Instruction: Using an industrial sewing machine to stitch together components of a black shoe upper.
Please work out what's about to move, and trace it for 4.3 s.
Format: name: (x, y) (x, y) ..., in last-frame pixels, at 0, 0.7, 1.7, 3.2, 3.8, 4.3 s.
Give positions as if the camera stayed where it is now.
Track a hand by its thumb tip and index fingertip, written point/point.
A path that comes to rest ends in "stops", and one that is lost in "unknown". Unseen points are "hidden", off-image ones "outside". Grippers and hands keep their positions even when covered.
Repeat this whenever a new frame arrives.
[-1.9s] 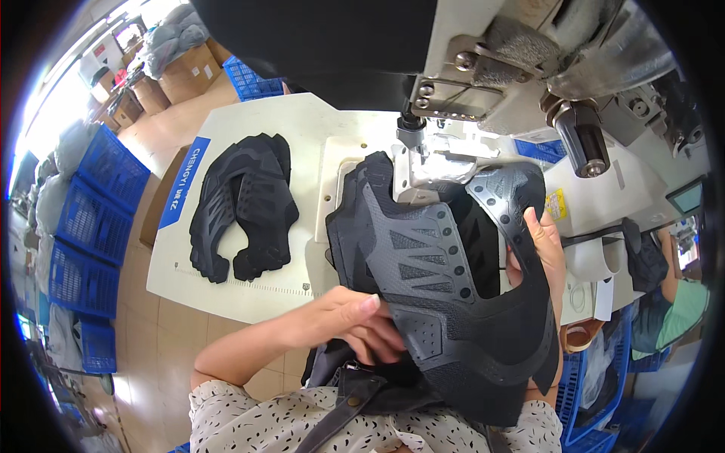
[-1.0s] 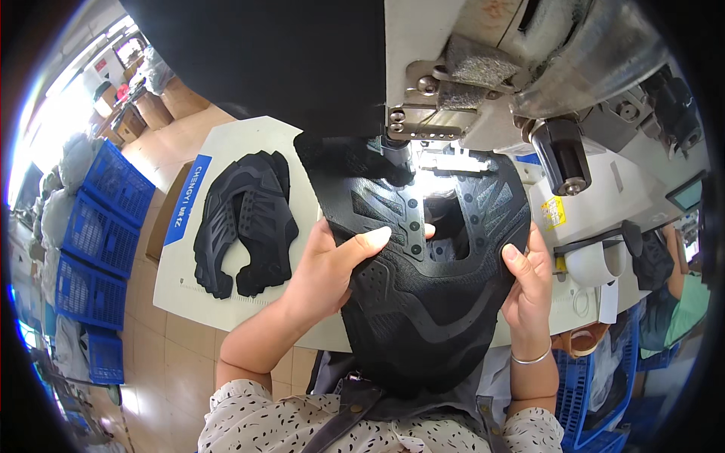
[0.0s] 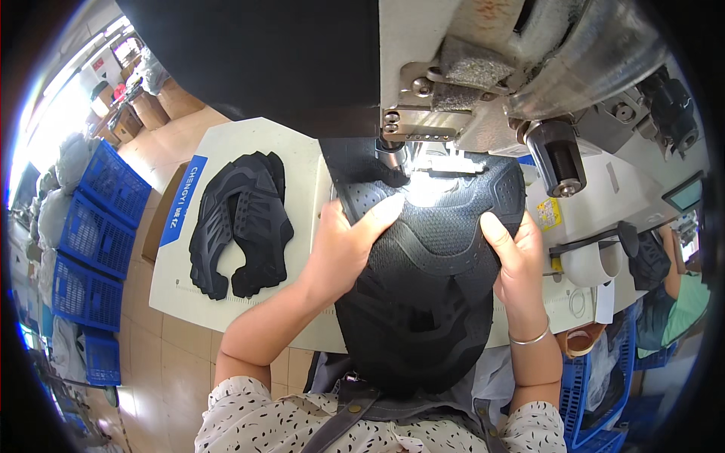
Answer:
black shoe upper: (431, 215) (421, 216) (389, 224) (399, 232) (415, 226) (415, 228)
left hand: (394, 202)/(404, 200) (380, 203)/(391, 196) (408, 227)/(413, 239) (409, 223)/(416, 229) (412, 259)/(394, 254) (376, 275)/(382, 270)
right hand: (488, 216)/(482, 202) (450, 250)/(443, 259) (491, 213)/(486, 192) (487, 259)/(489, 225) (528, 181)/(512, 161) (496, 264)/(497, 231)

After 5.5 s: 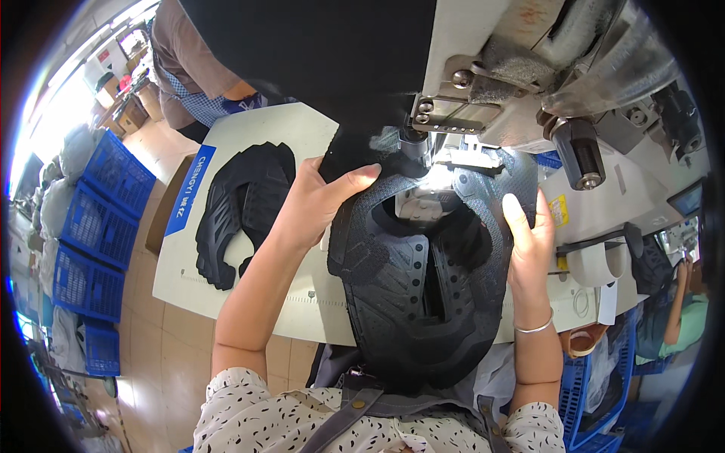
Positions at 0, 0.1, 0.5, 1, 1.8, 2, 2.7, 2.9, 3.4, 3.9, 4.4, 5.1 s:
black shoe upper: (391, 159) (387, 157) (268, 142) (255, 213) stops
black shoe upper: (421, 294) (421, 294) (421, 294) (414, 291) (439, 320) (429, 313) (435, 273) (438, 274) (444, 262) (449, 211) (448, 207) (433, 209)
left hand: (371, 165)/(368, 163) (367, 158)/(364, 158) (275, 119)/(272, 101) (215, 198)/(206, 204) (373, 309)/(353, 268) (387, 286)/(413, 270) (403, 233)/(422, 208) (405, 235)/(429, 216) (416, 266)/(417, 278) (411, 205)/(418, 217) (396, 172)/(407, 170) (440, 245)/(442, 263)
right hand: (508, 197)/(507, 176) (508, 196)/(506, 176) (498, 155)/(488, 144) (484, 237)/(497, 211) (509, 273)/(499, 248) (504, 257)/(488, 236) (508, 239)/(500, 208) (509, 242)/(503, 211) (502, 264)/(501, 236) (499, 218)/(493, 200) (480, 219)/(469, 212) (439, 260)/(427, 261)

